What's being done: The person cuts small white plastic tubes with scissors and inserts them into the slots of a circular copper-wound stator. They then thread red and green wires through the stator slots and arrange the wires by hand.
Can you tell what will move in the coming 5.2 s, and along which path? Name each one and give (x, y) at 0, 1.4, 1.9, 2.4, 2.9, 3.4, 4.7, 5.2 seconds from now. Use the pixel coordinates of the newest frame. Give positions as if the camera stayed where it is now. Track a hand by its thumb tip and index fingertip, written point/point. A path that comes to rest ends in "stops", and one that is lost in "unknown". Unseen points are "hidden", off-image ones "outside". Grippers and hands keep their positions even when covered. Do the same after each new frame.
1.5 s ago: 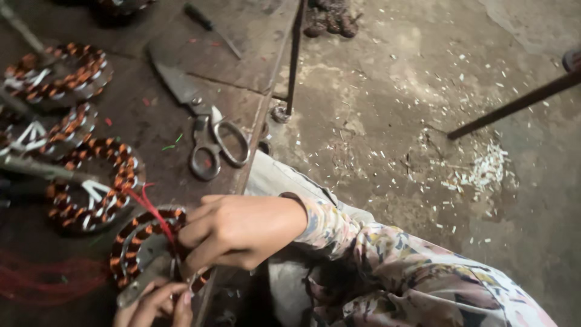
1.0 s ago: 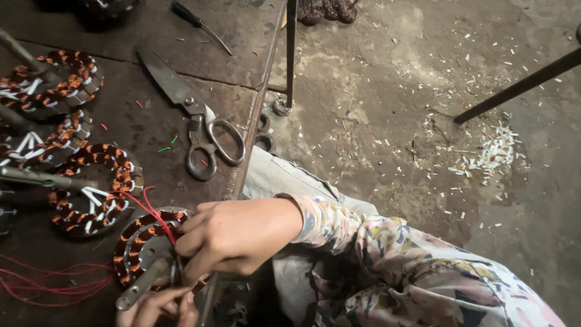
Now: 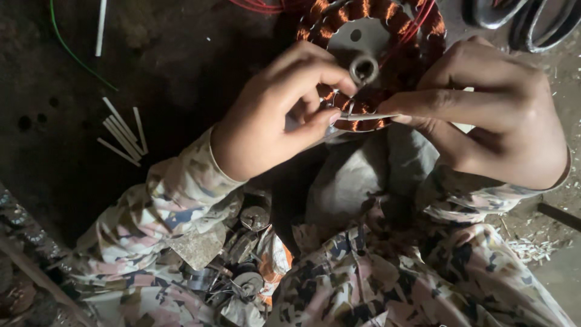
green wire: hidden (429, 137) (426, 137) (410, 136) (352, 175) (348, 163) (340, 157) (332, 148)
white plastic tube: (363, 117) (378, 121) (375, 119) (367, 108) (350, 119) (349, 110) stops
left hand: (332, 116)/(345, 91) (345, 122)/(354, 100) (349, 121)/(351, 107) (343, 108)/(350, 98) (331, 104)/(347, 93) (330, 105)/(347, 90) (331, 108)/(352, 91) (335, 110)/(353, 94)
right hand: (423, 109)/(394, 106) (469, 167)/(467, 142) (481, 151)/(467, 138) (463, 172)/(444, 156) (388, 227)/(367, 196) (382, 217)/(356, 181) (372, 216)/(346, 175) (356, 202)/(339, 161)

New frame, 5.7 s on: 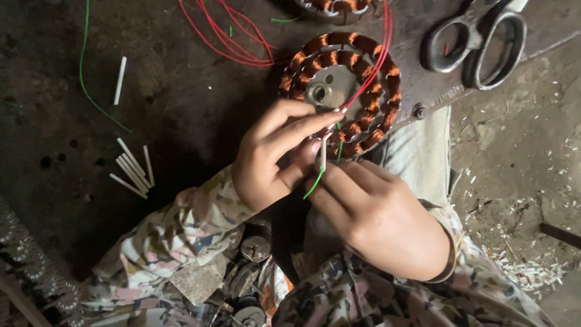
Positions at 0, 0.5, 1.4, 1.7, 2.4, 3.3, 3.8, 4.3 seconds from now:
green wire: (313, 185) (306, 175) (325, 177) (314, 175) (335, 188) (346, 187) (343, 173) (353, 156)
white plastic tube: (323, 153) (322, 143) hidden hidden (342, 155) (346, 162) (334, 148) (337, 141)
left hand: (310, 139)/(336, 113) (314, 130)/(338, 109) (300, 144)/(313, 119) (292, 138)/(308, 118) (322, 137)/(365, 121) (329, 136)/(349, 124) (311, 137)/(316, 138) (306, 143)/(308, 148)
right hand: (336, 218)/(319, 187) (336, 220)/(337, 198) (333, 216)/(336, 198) (319, 207)/(323, 192) (341, 214)/(339, 192) (343, 207)/(333, 188) (380, 221)/(374, 186) (358, 153)/(356, 134)

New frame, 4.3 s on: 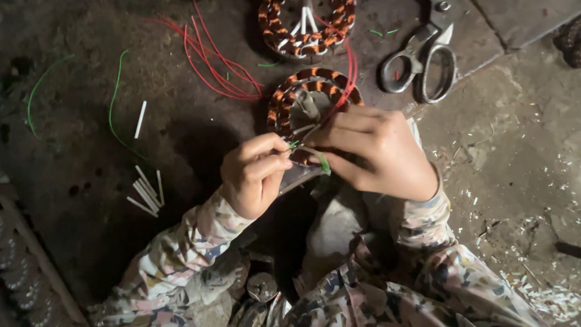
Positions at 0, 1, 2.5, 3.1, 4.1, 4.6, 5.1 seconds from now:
copper-wound stator with shaft: (314, 113) (314, 113) (316, 128) (316, 130) (321, 128) stops
green wire: (321, 161) (311, 133) (357, 115) (354, 120) (350, 137) (355, 124) (376, 107)
white plastic tube: (307, 150) (301, 154) (294, 162) (297, 147) (278, 143) (288, 147) (299, 149)
left hand: (285, 156)/(282, 155) (295, 149)/(291, 128) (291, 171)/(286, 166) (296, 179)/(297, 162) (287, 159)/(280, 148) (299, 166)/(291, 156) (303, 179)/(304, 160)
right hand: (326, 159)/(320, 142) (320, 138)/(323, 130) (373, 101)/(377, 97) (372, 108)/(375, 101) (369, 127)/(372, 119) (372, 106)/(373, 101) (401, 88)/(399, 81)

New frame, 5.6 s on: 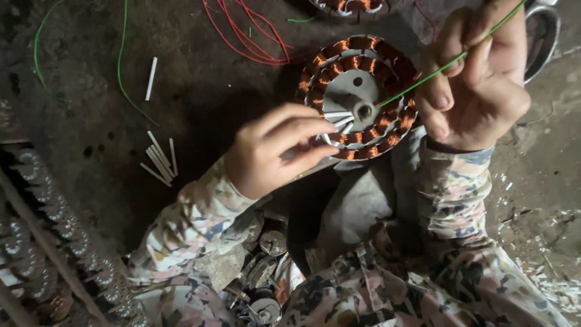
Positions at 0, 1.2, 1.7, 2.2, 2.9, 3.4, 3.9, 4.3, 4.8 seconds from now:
copper-wound stator with shaft: (358, 97) (364, 96) (363, 97) (361, 103) (366, 100) (365, 98) (375, 97) (381, 102) (384, 105)
green wire: (440, 71) (457, 48) (441, 65) (431, 70) (419, 64) (406, 60) (438, 61) (438, 61) (391, 100)
left hand: (332, 150)/(329, 127) (336, 154)/(328, 138) (325, 155)/(310, 134) (308, 148)/(302, 129) (306, 124)/(304, 115) (314, 124)/(312, 110) (349, 119)/(339, 121) (372, 116)/(360, 121) (368, 114)/(356, 120)
right hand: (486, 44)/(485, 34) (497, 55)/(509, 13) (444, 39)/(455, 31) (447, 37)/(452, 33) (430, 50)/(444, 36) (419, 42)/(426, 39) (419, 63)/(423, 45) (408, 71)/(417, 50) (408, 79)/(421, 58)

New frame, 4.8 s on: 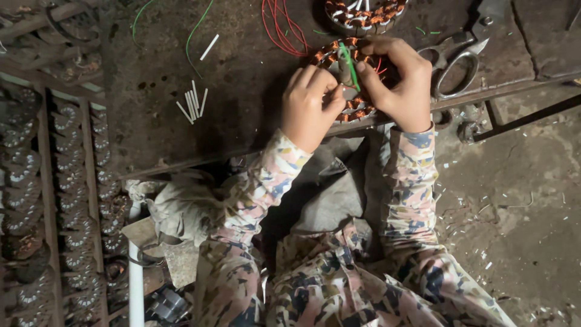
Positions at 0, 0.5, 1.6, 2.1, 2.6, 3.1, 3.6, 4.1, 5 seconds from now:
copper-wound stator with shaft: (350, 80) (347, 67) (341, 71) (339, 61) (335, 58) (332, 58) (334, 57) (340, 53) (339, 67)
green wire: (350, 68) (324, 108) (376, 51) (333, 68) (335, 73) (333, 71) (332, 66) hidden hidden
left hand: (340, 89)/(331, 89) (331, 87)/(328, 74) (328, 83)/(326, 76) (331, 98)/(335, 78) (327, 85)/(326, 70) (322, 85)/(326, 71) (321, 79)/(324, 65) (322, 77)/(325, 64) (323, 81)/(326, 72)
right hand: (363, 62)/(369, 49) (353, 78)/(357, 70) (395, 63)/(398, 64) (351, 88)/(358, 82) (340, 104)/(353, 95) (334, 111)/(337, 95) (340, 90)/(343, 81) (343, 82)/(347, 70) (334, 101)/(350, 85)

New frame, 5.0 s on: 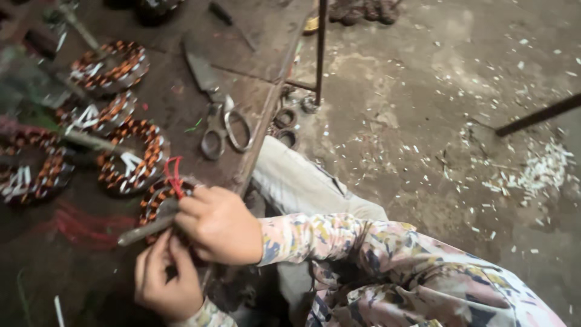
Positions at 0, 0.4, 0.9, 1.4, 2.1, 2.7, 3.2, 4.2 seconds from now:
copper-wound stator with shaft: (171, 213) (162, 216) (164, 213) (164, 219) (152, 225) (148, 233) (140, 232) (135, 242)
left hand: (172, 234)/(166, 227) (171, 242)/(166, 238) (171, 242)/(163, 233) (172, 241)/(165, 237) (165, 247)/(154, 240) (161, 250)/(143, 244) (137, 238)/(118, 246) (100, 268)/(81, 279)
right hand: (191, 243)/(187, 224) (192, 245)/(192, 227) (194, 245)/(189, 228) (200, 245)/(187, 222) (180, 239)/(171, 229) (173, 242)/(168, 235) (176, 235)/(168, 233) (157, 243)/(141, 230)

